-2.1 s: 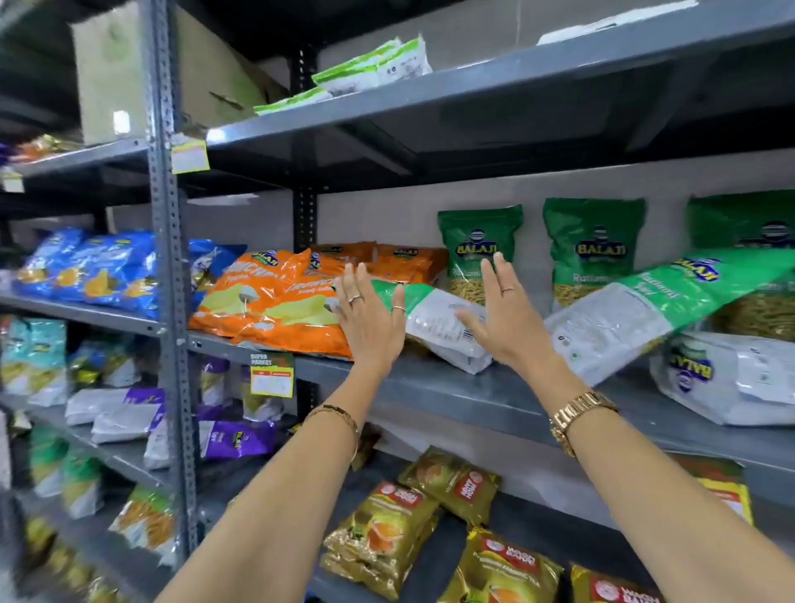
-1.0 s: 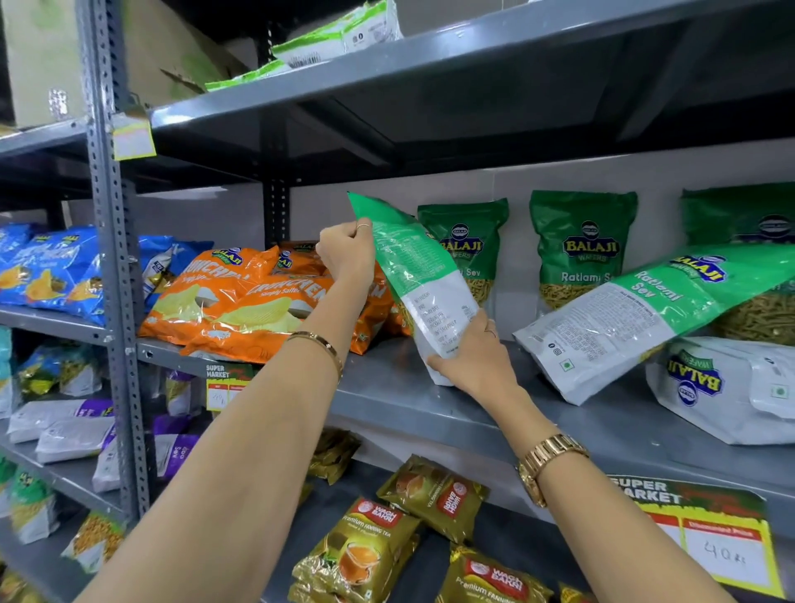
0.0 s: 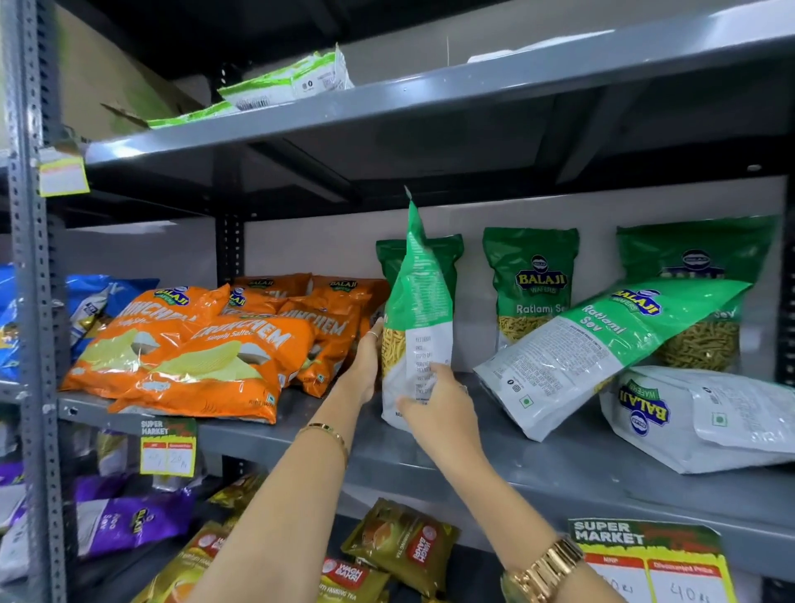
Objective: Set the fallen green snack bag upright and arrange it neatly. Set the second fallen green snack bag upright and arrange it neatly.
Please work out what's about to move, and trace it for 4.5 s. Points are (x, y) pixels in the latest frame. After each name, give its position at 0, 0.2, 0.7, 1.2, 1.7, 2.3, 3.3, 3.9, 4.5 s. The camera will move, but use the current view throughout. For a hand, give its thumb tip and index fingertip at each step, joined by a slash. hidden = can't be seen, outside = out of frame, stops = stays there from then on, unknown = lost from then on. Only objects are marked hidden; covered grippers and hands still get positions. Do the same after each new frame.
green Balaji Ratlami Sev bag: (419, 320) (406, 315) (399, 310) (379, 309) (369, 311) stops
green Balaji Ratlami Sev bag: (596, 344) (596, 344) (596, 344) (596, 344) (596, 344) (588, 347) (541, 321) (530, 316) (527, 309)
left hand: (387, 319)/(416, 337) (375, 318)/(397, 330) (378, 341)/(365, 346) (358, 344)/(348, 349) (339, 345)/(296, 330) (529, 346)/(482, 293) (555, 409)/(511, 369) (551, 408)/(499, 383) (500, 396)/(492, 404)
right hand: (404, 396)/(424, 364) (402, 395)/(426, 359) (398, 375)/(421, 359) (383, 377)/(424, 357) (391, 369)/(439, 345) (632, 320)/(669, 291) (556, 233)/(555, 258) (581, 308)/(576, 332) (565, 315)/(567, 342)

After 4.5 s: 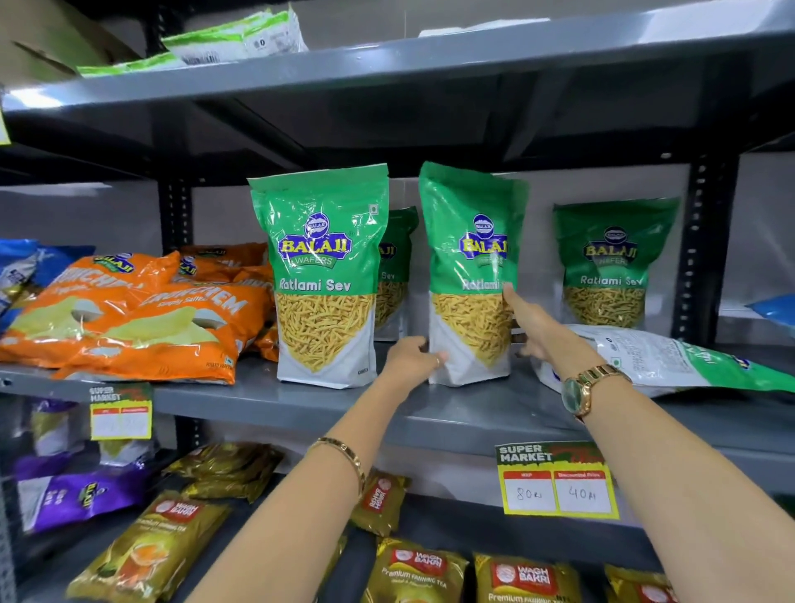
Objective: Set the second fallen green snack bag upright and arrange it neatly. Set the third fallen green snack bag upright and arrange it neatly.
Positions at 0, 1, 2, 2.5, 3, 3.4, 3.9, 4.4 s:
green Balaji Ratlami Sev bag: (471, 276) (485, 276) (493, 280) stops
green Balaji Ratlami Sev bag: (665, 361) (665, 361) (665, 361) (656, 363) (666, 352) (665, 293) (630, 287) (618, 290)
left hand: (445, 352)/(438, 359) (443, 356)/(435, 353) (499, 308)/(481, 269) (659, 334)/(636, 289) (659, 400)/(607, 312) (663, 391)/(608, 312) (674, 384)/(606, 338) (663, 384)/(602, 352)
right hand: (503, 280)/(505, 306) (509, 297)/(543, 314) (644, 314)/(640, 308) (741, 358)/(774, 371) (777, 362)/(765, 360) (776, 236)/(757, 240) (711, 215)/(687, 229) (656, 299)/(611, 320)

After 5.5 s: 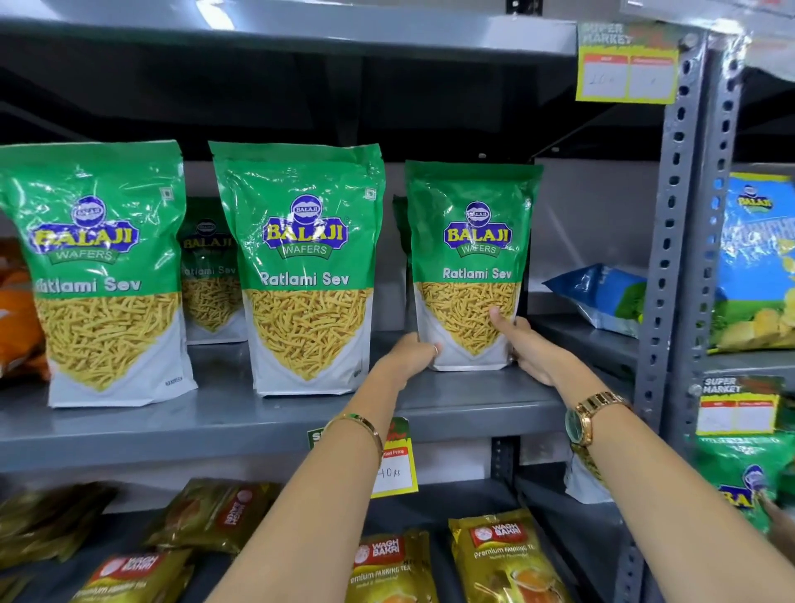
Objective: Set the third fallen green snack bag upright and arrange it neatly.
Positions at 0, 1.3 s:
green Balaji Ratlami Sev bag: (470, 267) (487, 269)
left hand: (436, 351)/(430, 349) (452, 366)/(438, 374)
right hand: (490, 304)/(506, 318) (512, 317)/(535, 317)

